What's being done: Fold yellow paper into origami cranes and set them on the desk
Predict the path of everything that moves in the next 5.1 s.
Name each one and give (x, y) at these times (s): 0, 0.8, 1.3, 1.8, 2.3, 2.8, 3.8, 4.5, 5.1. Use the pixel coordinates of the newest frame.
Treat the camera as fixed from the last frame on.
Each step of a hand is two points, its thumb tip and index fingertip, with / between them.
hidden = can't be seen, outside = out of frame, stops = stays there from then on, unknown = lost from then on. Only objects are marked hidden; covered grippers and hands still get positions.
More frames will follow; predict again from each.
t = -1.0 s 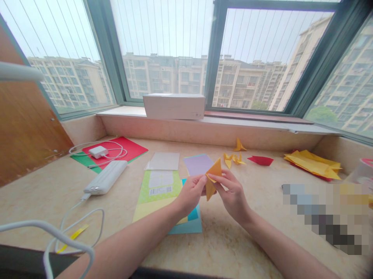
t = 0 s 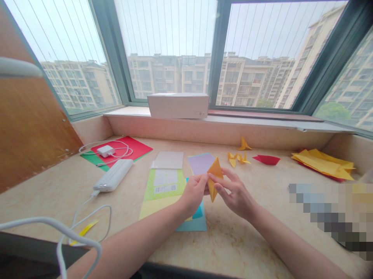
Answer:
left hand: (212, 174)/(220, 179) (213, 173)/(219, 178) (220, 174)/(220, 173) (216, 171)/(221, 170) (218, 177)/(219, 170) (220, 180)/(227, 176) (223, 182)/(222, 172) (209, 170)/(216, 170) (211, 170)/(212, 162)
right hand: (217, 186)/(209, 176) (219, 174)/(222, 162) (223, 171)/(222, 176) (223, 170)/(225, 164) (224, 174)/(219, 173) (225, 172)/(225, 168) (228, 171)/(223, 171) (220, 183)/(213, 179) (221, 183)/(216, 186)

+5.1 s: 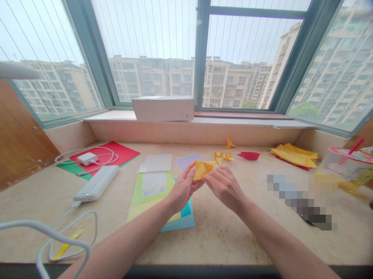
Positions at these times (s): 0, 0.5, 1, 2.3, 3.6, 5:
folded yellow origami paper: (202, 170) (199, 168) (203, 168) (202, 180) (201, 182) (202, 176)
left hand: (197, 169)/(198, 162) (199, 173)/(199, 162) (204, 179)/(198, 163) (201, 176)/(203, 172) (199, 176)/(196, 164) (196, 170)/(199, 166)
right hand: (207, 181)/(203, 184) (207, 175)/(205, 176) (213, 170)/(210, 167) (205, 175)/(206, 170) (210, 178)/(204, 176) (213, 172)/(210, 172)

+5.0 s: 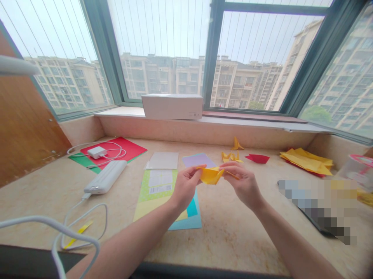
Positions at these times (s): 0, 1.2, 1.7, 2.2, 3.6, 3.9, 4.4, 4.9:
folded yellow origami paper: (211, 176) (217, 189) (214, 196) (212, 194) (218, 189) (219, 183) (220, 193) (222, 192)
left hand: (205, 169)/(207, 166) (215, 183)/(216, 181) (219, 189)/(220, 189) (216, 183)/(215, 186) (210, 174)/(212, 176) (210, 173)/(210, 166) (214, 182)/(218, 182) (215, 180)/(221, 182)
right hand: (222, 173)/(220, 173) (225, 182)/(218, 185) (223, 187)/(216, 190) (220, 186)/(214, 183) (221, 180)/(218, 178) (223, 176)/(222, 177) (215, 182)/(215, 180) (215, 182)/(213, 178)

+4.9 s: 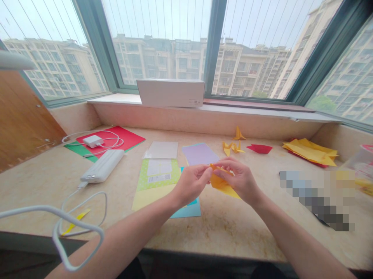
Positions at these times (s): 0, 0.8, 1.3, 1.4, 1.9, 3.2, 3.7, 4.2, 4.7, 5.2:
folded yellow origami paper: (221, 182) (222, 185) (220, 188) (220, 187) (220, 188) (214, 176) (218, 176) (215, 177) (211, 171) (218, 180)
left hand: (215, 170)/(221, 172) (216, 175)/(219, 171) (213, 170)/(212, 171) (213, 171)/(212, 172) (214, 169)/(214, 173) (207, 159)/(204, 163) (211, 166)/(208, 158) (208, 161)/(205, 162) (203, 156)/(201, 158) (213, 169)/(214, 170)
right hand: (215, 172)/(213, 168) (216, 170)/(213, 168) (215, 172)/(212, 171) (215, 171)/(212, 171) (215, 171)/(212, 172) (216, 169)/(213, 164) (220, 167)/(216, 164) (220, 168)/(216, 165) (220, 167)/(217, 159) (221, 168)/(217, 165)

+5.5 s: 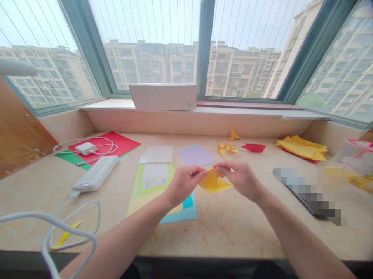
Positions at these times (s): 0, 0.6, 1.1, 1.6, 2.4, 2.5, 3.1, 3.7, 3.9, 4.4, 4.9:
folded yellow origami paper: (212, 182) (211, 174) (211, 171) (209, 178) (206, 178) (203, 174) (198, 172) (193, 163) (196, 163) (209, 164) (211, 161)
left hand: (208, 173)/(210, 177) (206, 170)/(205, 175) (204, 168)/(204, 176) (214, 175)/(214, 182) (210, 171)/(209, 170) (206, 167)/(206, 169) (196, 160)/(202, 161) (190, 156)/(190, 154) (195, 159)/(192, 160) (205, 167)/(202, 169) (207, 167)/(207, 165)
right hand: (216, 169)/(211, 169) (222, 162)/(220, 155) (225, 157)/(222, 154) (224, 158)/(218, 150) (208, 171)/(209, 170) (206, 173)/(208, 166) (207, 178)/(196, 167) (212, 168)/(211, 166) (214, 167)/(215, 165) (229, 156)/(227, 152) (227, 156)/(216, 152)

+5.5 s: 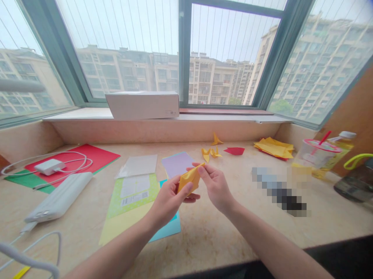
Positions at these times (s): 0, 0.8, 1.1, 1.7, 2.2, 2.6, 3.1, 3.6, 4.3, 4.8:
folded yellow origami paper: (191, 179) (189, 178) (191, 180) (191, 182) (190, 183) (188, 190) (186, 189) (187, 172) (188, 173) (192, 172)
left hand: (196, 184)/(196, 180) (196, 182)/(193, 179) (196, 184)/(195, 182) (194, 182)/(197, 185) (195, 182)/(193, 188) (189, 180)/(194, 189) (188, 181)/(189, 192) (177, 169)/(184, 183) (190, 180)/(190, 180) (195, 185)/(195, 189)
right hand: (200, 167)/(192, 166) (196, 170)/(189, 171) (198, 167)/(190, 171) (193, 172)/(189, 176) (198, 167)/(191, 171) (195, 169)/(186, 174) (196, 169)/(189, 174) (192, 183)/(185, 175) (192, 171)/(193, 169) (191, 175)/(189, 174)

